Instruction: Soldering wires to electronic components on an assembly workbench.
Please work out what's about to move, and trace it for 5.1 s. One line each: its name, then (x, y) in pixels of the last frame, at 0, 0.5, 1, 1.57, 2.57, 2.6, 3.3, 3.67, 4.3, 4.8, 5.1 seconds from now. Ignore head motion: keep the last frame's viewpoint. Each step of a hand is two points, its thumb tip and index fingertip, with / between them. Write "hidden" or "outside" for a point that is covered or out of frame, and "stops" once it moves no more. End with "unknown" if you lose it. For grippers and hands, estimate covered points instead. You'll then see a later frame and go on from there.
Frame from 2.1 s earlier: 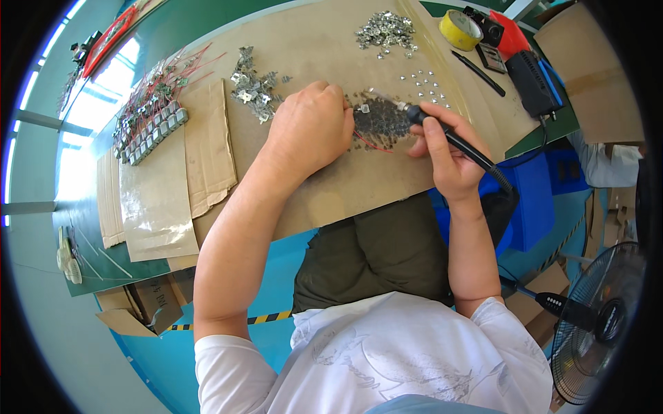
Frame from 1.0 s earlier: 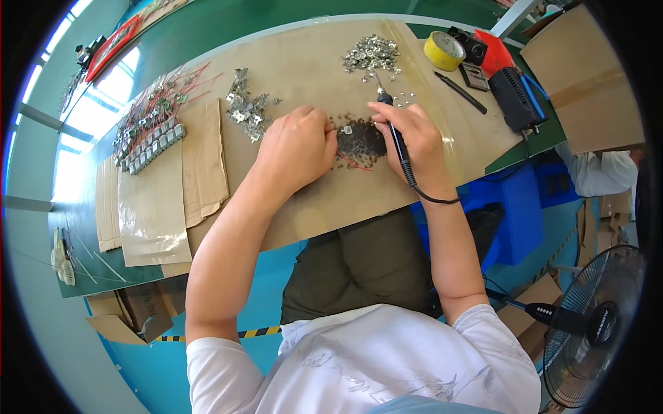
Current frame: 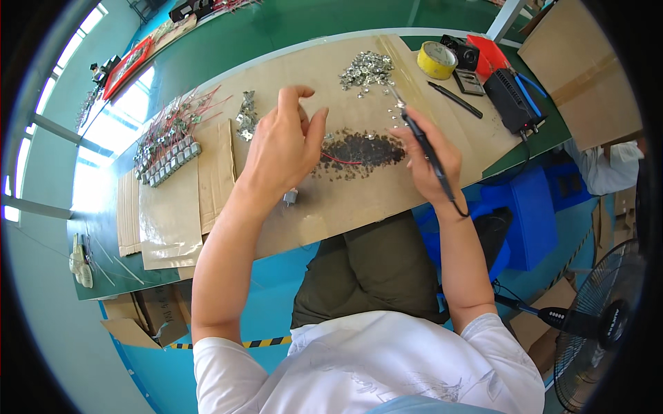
black soldering iron: (418, 135) (429, 158) (421, 157) (422, 157) (422, 158) (422, 157) (428, 156) (422, 159) stops
small motor with circuit board and red wires: (321, 160) hidden hidden hidden hidden hidden (347, 160) hidden hidden hidden hidden
left hand: (324, 115)/(310, 105) (350, 141)/(345, 138) (351, 145)/(345, 142) (352, 144)/(346, 141) (354, 141)/(347, 140) (355, 142)/(348, 140) (346, 160)/(351, 155) (347, 162)/(344, 159) (352, 150)/(348, 146) (355, 138)/(353, 137) (354, 142)/(353, 138)
right hand: (403, 133)/(408, 111) (414, 152)/(413, 142) (409, 151)/(407, 142) (409, 152)/(408, 144) (408, 152)/(407, 144) (408, 152)/(407, 145) (415, 150)/(414, 142) (408, 155)/(407, 145) stops

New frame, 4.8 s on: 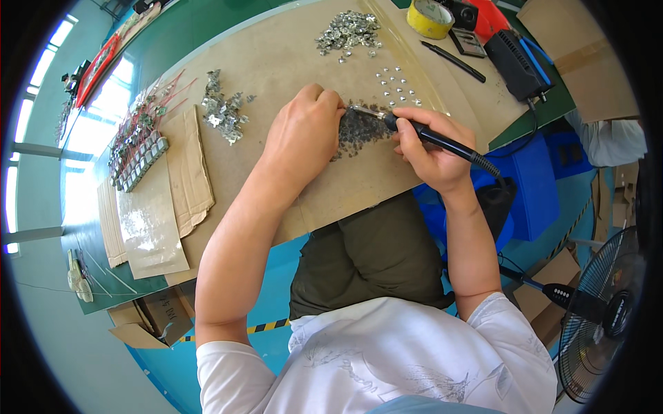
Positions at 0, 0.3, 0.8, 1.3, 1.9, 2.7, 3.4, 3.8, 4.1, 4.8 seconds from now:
black soldering iron: (417, 129) (418, 130) (418, 129) (424, 125) (265, 64) (416, 98) (396, 105) (388, 99) (381, 102) (379, 104)
small motor with circuit board and red wires: hidden hidden hidden hidden hidden (303, 126) outside outside stops
left hand: (338, 110)/(336, 110) (337, 115)/(336, 110) (333, 117)/(336, 111) (339, 108)/(335, 108) (344, 120)/(344, 106) (317, 112)/(291, 116) outside (248, 93)/(250, 91) (106, 186)/(106, 168) (109, 183)/(104, 193)
right hand: (399, 124)/(401, 114) (399, 124)/(400, 114) (400, 124)/(402, 114) (406, 118)/(406, 107) (257, 87)/(238, 75) (380, 97)/(386, 74) (372, 105)/(371, 85) (368, 105)/(361, 90) (364, 108)/(354, 91) (363, 110)/(350, 90)

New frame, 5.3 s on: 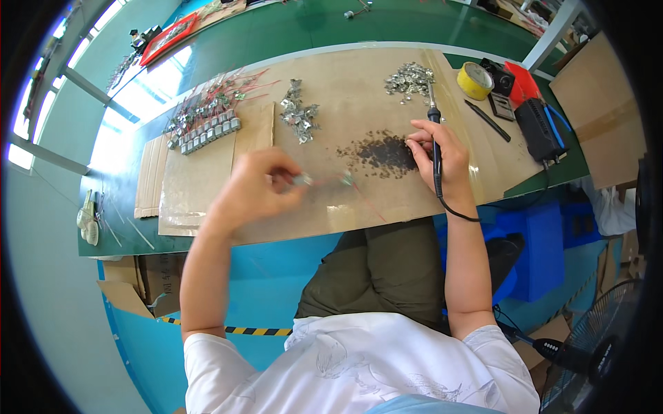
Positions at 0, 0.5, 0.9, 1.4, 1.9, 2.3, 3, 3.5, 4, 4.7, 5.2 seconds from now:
black soldering iron: (436, 143) (425, 141) (429, 143) (460, 163) (446, 165) (447, 166) (446, 165) (459, 164) (421, 200) (434, 170) (447, 165)
small motor with circuit board and red wires: (331, 181) (376, 193) (376, 193) (376, 193) (376, 193) (376, 193) (376, 193) (376, 193) (378, 191) (367, 173) (380, 169)
thin solder wire: hidden hidden (365, 119) (376, 131) (381, 137) (383, 137) (384, 136) (382, 134) hidden hidden hidden
left hand: (301, 192)/(294, 177) (376, 130)/(369, 110) (376, 117)/(367, 120) (378, 131)/(370, 129) (377, 138)/(372, 135) (380, 138)/(372, 136) (381, 139)/(375, 138) (381, 130)/(375, 128) (374, 153)/(382, 154) (393, 160)/(390, 160) (383, 143)/(378, 136)
right hand: (415, 143)/(415, 123) (408, 142)/(406, 125) (411, 137)/(410, 119) (446, 154)/(449, 141) (434, 156)/(434, 150) (434, 157)/(433, 151) (433, 157)/(432, 151) (445, 157)/(446, 145) (407, 199)/(407, 184) (416, 166)/(423, 148) (429, 166)/(438, 143)

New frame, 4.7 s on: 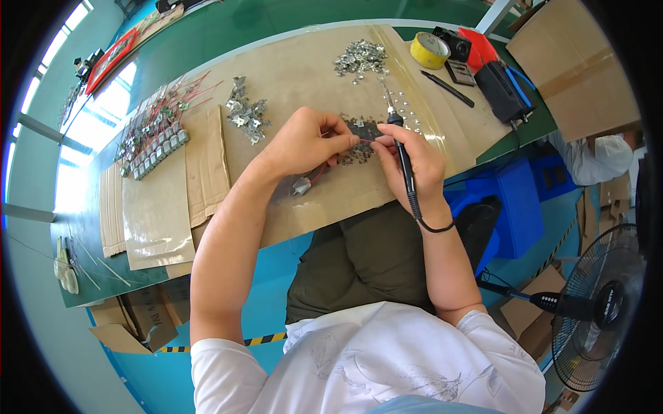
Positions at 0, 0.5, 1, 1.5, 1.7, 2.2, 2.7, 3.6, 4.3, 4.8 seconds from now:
black soldering iron: (401, 148) (414, 141) (408, 145) (408, 145) (408, 145) (410, 144) (413, 119) (395, 130) (400, 127) (400, 126)
small motor with circuit board and red wires: (329, 162) (342, 156) (348, 150) (350, 151) (349, 151) (348, 153) (349, 151) (340, 151) (332, 147) (331, 144)
left hand: (354, 145)/(351, 145) (341, 128)/(334, 122) (342, 123)/(333, 121) (343, 123)/(334, 121) (343, 123)/(334, 121) (343, 124)/(333, 122) (343, 123)/(334, 122) (341, 124)/(333, 123) (337, 116)/(329, 113) (344, 95)/(336, 90)
right hand: (380, 146)/(385, 127) (395, 145)/(401, 120) (393, 143)/(394, 130) (393, 142)/(393, 130) (394, 142)/(394, 130) (393, 143)/(394, 129) (402, 112)/(395, 98) (388, 126)/(381, 110) stops

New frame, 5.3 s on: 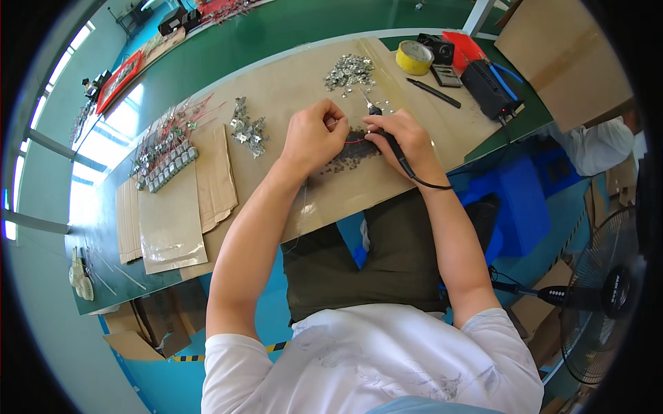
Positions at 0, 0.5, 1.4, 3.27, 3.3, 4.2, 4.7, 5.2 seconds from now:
black soldering iron: (387, 135) (391, 133) (421, 147) (422, 144) (422, 144) (430, 140) (422, 143) (419, 142)
left hand: (341, 121)/(337, 121) (346, 122)/(340, 121) (350, 135)/(345, 132) (350, 133)/(347, 130) (349, 132)/(346, 128) (349, 144)/(343, 142) (352, 137)/(346, 133) (355, 137)/(350, 134)
right hand: (374, 134)/(369, 121) (379, 132)/(371, 117) (406, 144)/(405, 134) (407, 144)/(404, 133) (408, 143)/(406, 132) (417, 135)/(413, 125) (408, 141)/(406, 130) (405, 141)/(402, 130)

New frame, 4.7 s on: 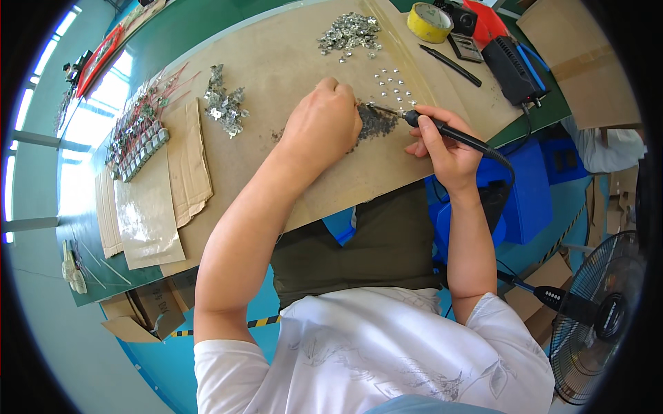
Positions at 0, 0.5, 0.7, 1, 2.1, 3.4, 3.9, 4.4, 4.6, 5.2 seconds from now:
black soldering iron: (436, 125) (433, 124) (433, 125) (434, 126) (279, 49) (378, 38) (393, 78) (391, 85) (380, 87) (378, 92)
small motor with circuit board and red wires: hidden hidden hidden hidden hidden hidden (310, 114) outside stops
left hand: (351, 110)/(344, 105) (354, 110)/(348, 105) (354, 110)/(348, 106) (354, 111)/(348, 107) (361, 115)/(362, 106) (358, 113)/(355, 105) (306, 137)/(286, 139) outside/(223, 2) (246, 25)/(249, 25) (109, 181)/(115, 181)
right hand: (420, 121)/(418, 107) (416, 120)/(414, 107) (416, 121)/(414, 106) (417, 122)/(414, 107) (265, 68)/(243, 56) (349, 46)/(340, 25) (371, 82)/(366, 64) (374, 85)/(368, 71) (370, 91)/(360, 79) (368, 96)/(352, 83)

